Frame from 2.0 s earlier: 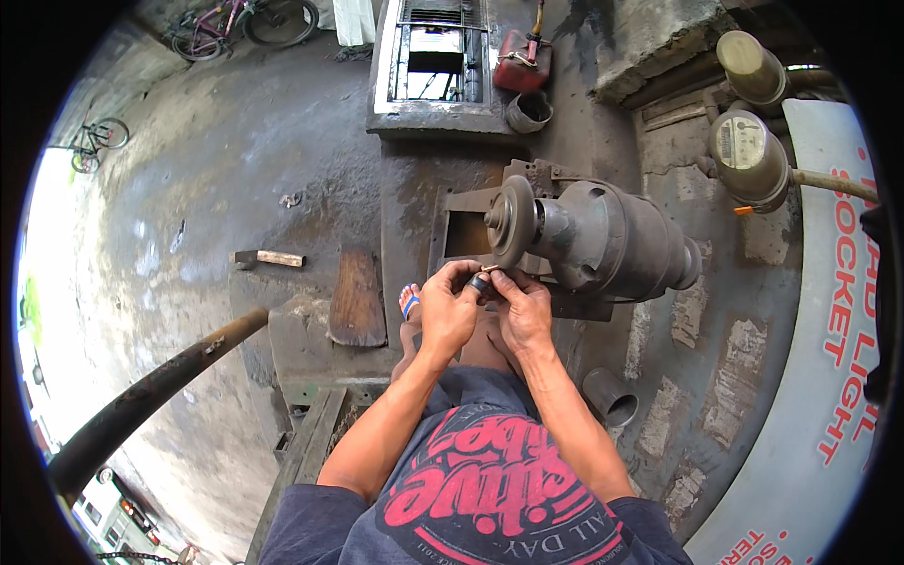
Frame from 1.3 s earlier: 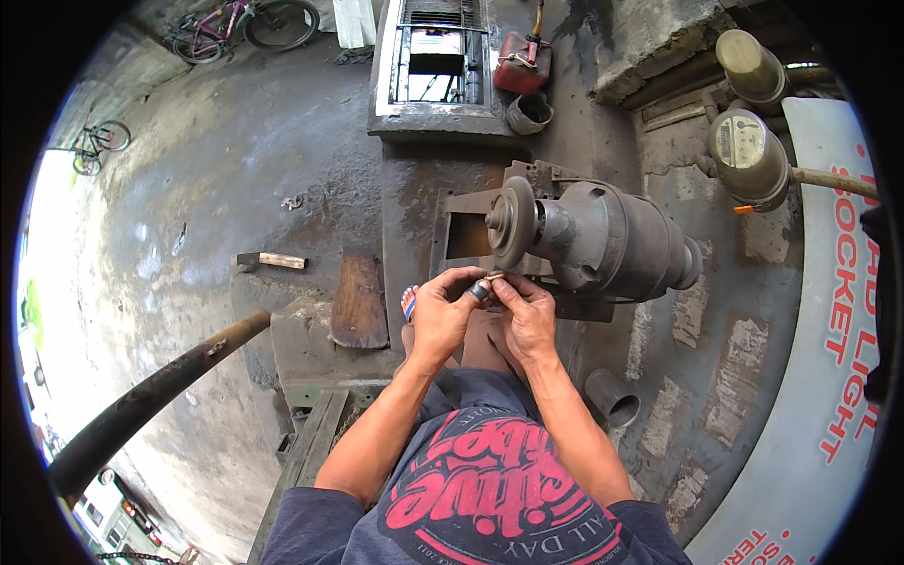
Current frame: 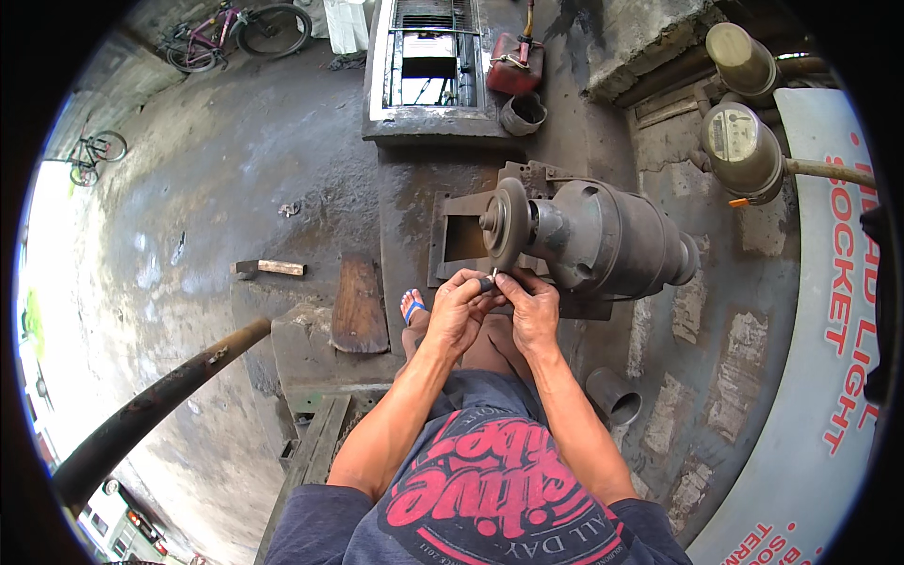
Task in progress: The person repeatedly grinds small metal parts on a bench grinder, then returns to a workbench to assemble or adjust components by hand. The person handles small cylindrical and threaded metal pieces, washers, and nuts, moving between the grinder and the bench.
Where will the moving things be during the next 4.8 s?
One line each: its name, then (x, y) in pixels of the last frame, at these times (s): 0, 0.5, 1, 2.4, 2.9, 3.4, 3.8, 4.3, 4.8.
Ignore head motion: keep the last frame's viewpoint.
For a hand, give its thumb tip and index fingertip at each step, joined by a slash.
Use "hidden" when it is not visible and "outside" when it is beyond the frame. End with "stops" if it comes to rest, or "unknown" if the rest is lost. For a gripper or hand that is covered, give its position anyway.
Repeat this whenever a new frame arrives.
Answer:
small copper bolt: (494, 274) (495, 275) (491, 278) (575, 412) outside outside hidden hidden hidden
left hand: (478, 279)/(482, 276) (482, 278)/(485, 277) (481, 293)/(475, 281) (566, 418)/(576, 415) outside outside outside outside outside
right hand: (500, 278)/(497, 269) (502, 278)/(499, 269) (500, 285)/(493, 276) (558, 422)/(579, 393) outside outside outside outside outside

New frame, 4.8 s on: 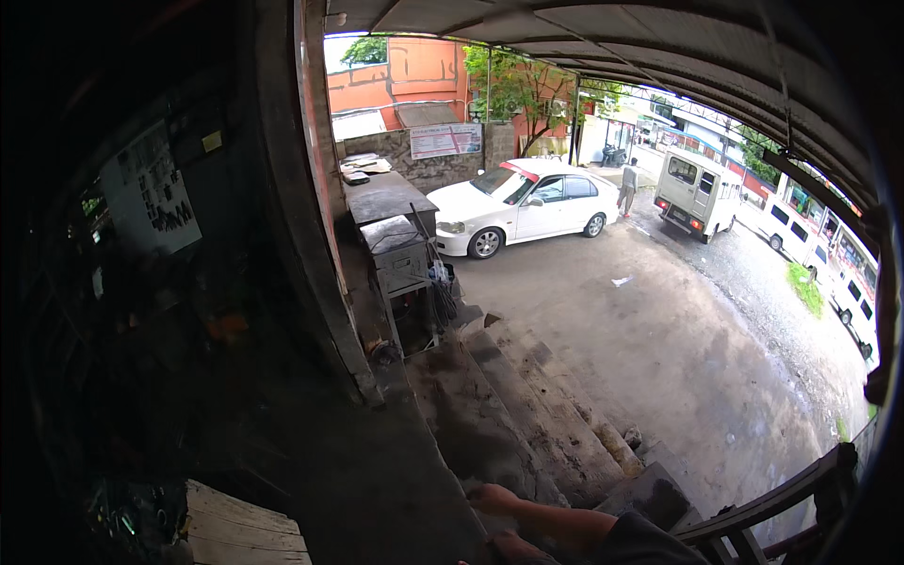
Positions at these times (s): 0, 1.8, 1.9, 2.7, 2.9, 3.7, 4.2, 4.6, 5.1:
left hand: outside (199, 461)/(202, 465) (202, 461)/(206, 465) (209, 488)/(212, 490) (209, 494)/(211, 497) (172, 459)/(170, 469) (158, 475)/(152, 483) (161, 489)/(153, 499) (159, 489)/(151, 500)
right hand: (476, 508)/(473, 503) (168, 431)/(170, 436) (168, 436)/(171, 439) (185, 481)/(187, 486) (191, 482)/(190, 493) (155, 461)/(154, 475) (144, 460)/(149, 473) (150, 463)/(153, 474) (154, 465)/(159, 479)

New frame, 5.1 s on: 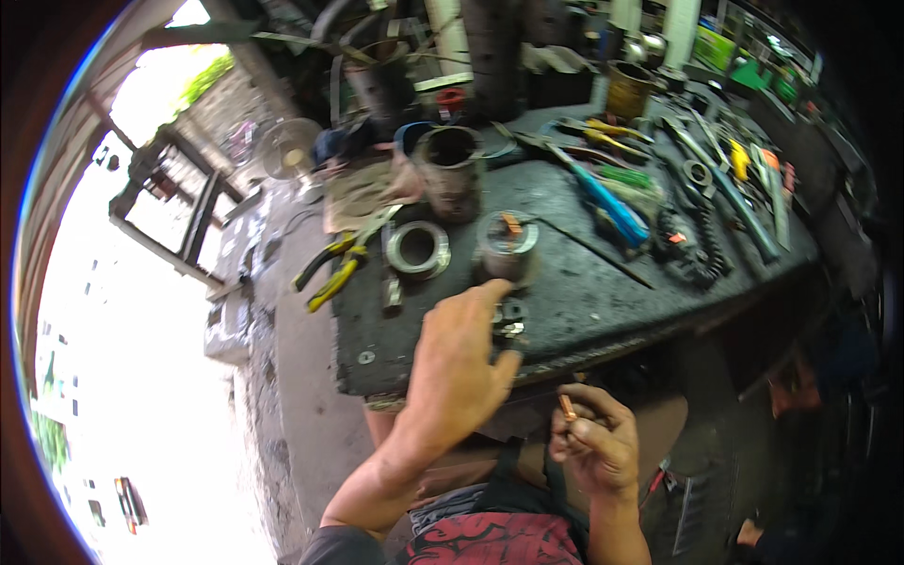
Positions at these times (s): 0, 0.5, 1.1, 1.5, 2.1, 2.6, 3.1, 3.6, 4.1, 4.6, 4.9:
small copper bolt: (568, 408) (542, 419) (537, 429) (534, 430) (487, 419) (487, 417) (487, 422) (492, 430) (499, 430) (505, 430) (506, 433)
thin copper washer: (433, 344) (433, 344) hidden hidden hidden hidden hidden (484, 419) (492, 421) (499, 422) (500, 424)
left hand: (507, 346)/(502, 284) (401, 383)/(400, 340) (423, 397)/(430, 353) (430, 393)/(433, 361) (452, 400)/(450, 385) (467, 414)/(467, 395) (462, 416)/(468, 402) (472, 425)/(476, 395) (481, 428)/(484, 386) (490, 433)/(491, 389) (494, 439)/(498, 392)
right hand: (579, 426)/(565, 388) (560, 428)/(543, 408) (554, 437)/(538, 417) (549, 438)/(535, 419) (495, 447)/(497, 417) (491, 446)/(498, 417) (495, 450)/(500, 424) (500, 454)/(502, 434) (514, 457)/(506, 437) (518, 452)/(513, 437) (515, 451)/(516, 434)

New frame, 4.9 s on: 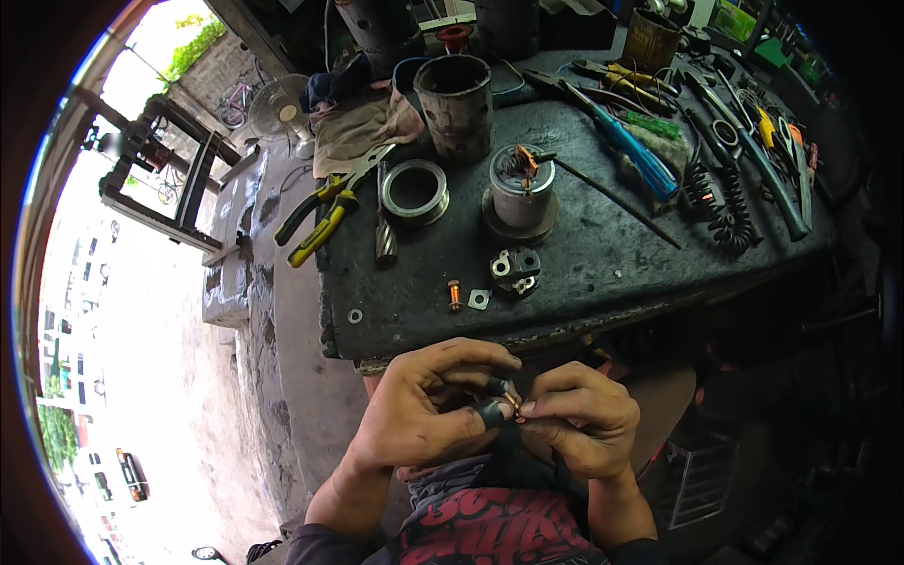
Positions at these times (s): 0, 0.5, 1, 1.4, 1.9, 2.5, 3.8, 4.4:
small copper bolt: (514, 405) (518, 409) (516, 413) (548, 402) (534, 419) hidden (127, 183) hidden
left hand: (501, 412)/(506, 357) (498, 418)/(512, 356) (503, 421)/(517, 369) (524, 424)/(548, 377) (511, 429)/(528, 379) (196, 339)/(254, 287) (124, 187)/(140, 164) (227, 40)/(237, 30)
right hand: (524, 426)/(526, 409) (527, 431)/(530, 413) (533, 432)/(534, 414) (563, 411)/(565, 397) (533, 431)/(540, 394) (147, 370)/(134, 290) (125, 191)/(129, 171) (248, 48)/(256, 42)

